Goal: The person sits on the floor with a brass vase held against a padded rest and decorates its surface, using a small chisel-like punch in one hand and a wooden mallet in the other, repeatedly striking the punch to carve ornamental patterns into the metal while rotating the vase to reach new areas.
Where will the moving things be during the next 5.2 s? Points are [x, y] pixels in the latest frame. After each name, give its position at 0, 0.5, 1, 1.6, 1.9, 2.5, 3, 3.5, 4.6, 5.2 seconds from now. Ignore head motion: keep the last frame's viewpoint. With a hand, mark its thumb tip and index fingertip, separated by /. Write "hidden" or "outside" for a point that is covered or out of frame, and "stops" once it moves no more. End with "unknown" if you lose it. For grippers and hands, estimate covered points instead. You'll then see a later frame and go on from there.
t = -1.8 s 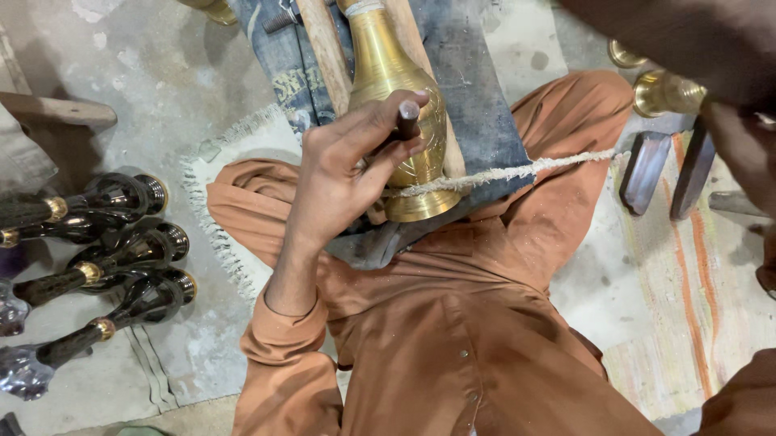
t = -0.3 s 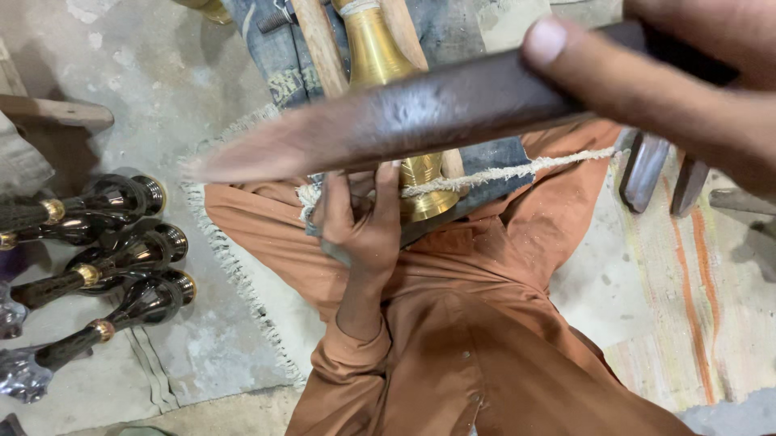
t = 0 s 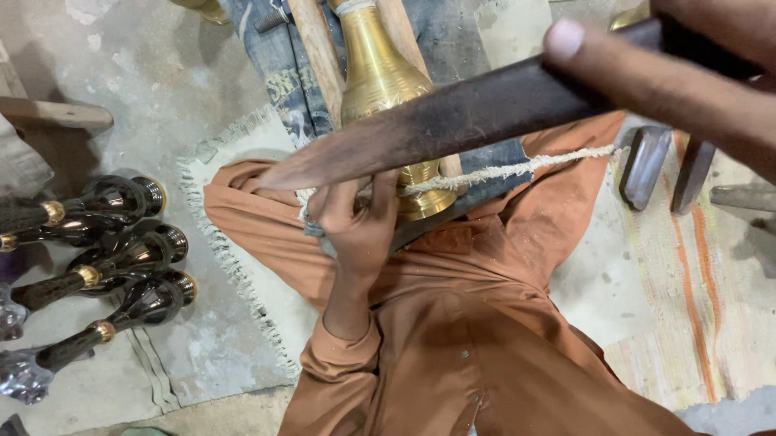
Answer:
small metal chisel punch: hidden hidden hidden [364, 158] [383, 129] [391, 130] [422, 119] [457, 131] [450, 142] [284, 32]
dark wooden mallet stick: [497, 107] [427, 134] [484, 105] [537, 109] [560, 74] [644, 55] [534, 72] [587, 87] [680, 102] [606, 117]
left hand: [391, 159]/[374, 153] [385, 169]/[376, 165] [388, 163]/[373, 162] [396, 147]/[369, 117] [407, 137]/[379, 92] [410, 138]/[392, 113] [426, 139]/[426, 98] [439, 156]/[464, 105] [431, 166]/[451, 130] [316, 57]/[311, 47]
right hand: [577, 47]/[560, 51] [583, 91]/[606, 83] [594, 52]/[576, 39] [691, 73]/[684, 63] [676, 91]/[681, 61] [630, 97]/[633, 32] [624, 106]/[667, 34] [588, 144]/[645, 98] [595, 166]/[643, 123] [568, 197]/[599, 169]

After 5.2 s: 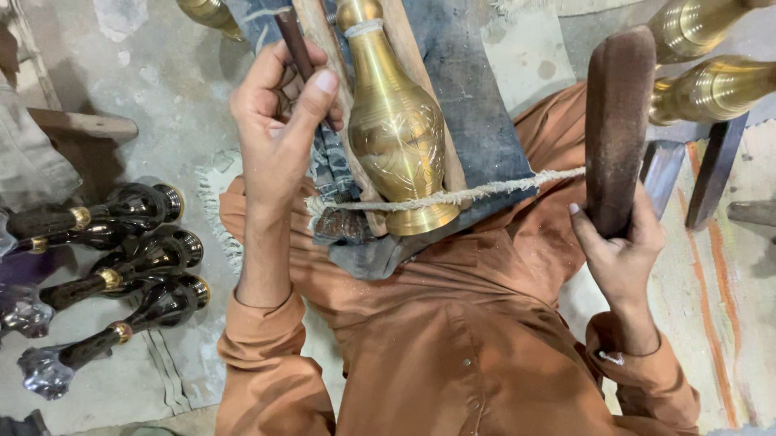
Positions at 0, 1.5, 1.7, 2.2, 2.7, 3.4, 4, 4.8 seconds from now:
small metal chisel punch: [298, 51] [302, 58] [368, 119] [443, 115] [458, 120] [460, 134] [461, 141] hidden
dark wooden mallet stick: [617, 131] [603, 121] [639, 125] [550, 140] [566, 116] [610, 97] [553, 118] [524, 145]
left hand: [328, 74]/[323, 65] [322, 78]/[317, 59] [384, 142]/[378, 107] [451, 141]/[432, 106] [458, 149]/[474, 100] [456, 157]/[477, 116] [455, 165]/[473, 127] [442, 175]/[445, 157]
right hand: [578, 210]/[610, 183] [539, 224]/[554, 193] [550, 224]/[580, 191] [534, 220]/[559, 198] [593, 171]/[653, 115] [590, 162]/[658, 95] [589, 160]/[661, 98] [581, 161]/[632, 112]

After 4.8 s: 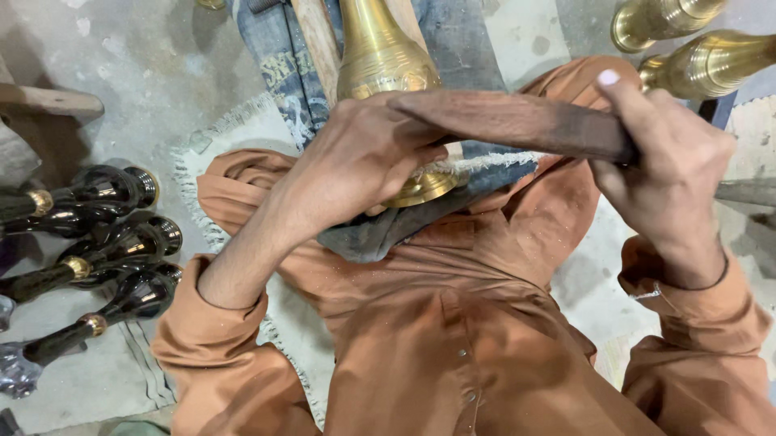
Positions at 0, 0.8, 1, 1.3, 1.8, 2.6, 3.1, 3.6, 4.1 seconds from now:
small metal chisel punch: hidden [426, 102] [437, 90] [445, 90] [451, 95] [449, 110] [449, 116] [445, 124] [443, 131]
dark wooden mallet stick: [519, 121] [563, 101] [552, 107] [541, 87] [557, 72] [539, 85] [693, 69] [733, 108] [671, 74]
left hand: [436, 152]/[440, 133] [441, 133]/[435, 90] [451, 123]/[444, 70] [448, 122]/[452, 68] [450, 126]/[461, 77] [446, 135]/[455, 92] [440, 141]/[459, 99] [441, 141]/[451, 100] [432, 151]/[443, 117]
right hand: [576, 138]/[630, 85] [557, 166]/[601, 115] [555, 165]/[593, 120] [590, 141]/[630, 79] [583, 107]/[652, 22] [585, 126]/[653, 63] [596, 126]/[660, 76] [649, 131]/[693, 90] [600, 144]/[659, 78]

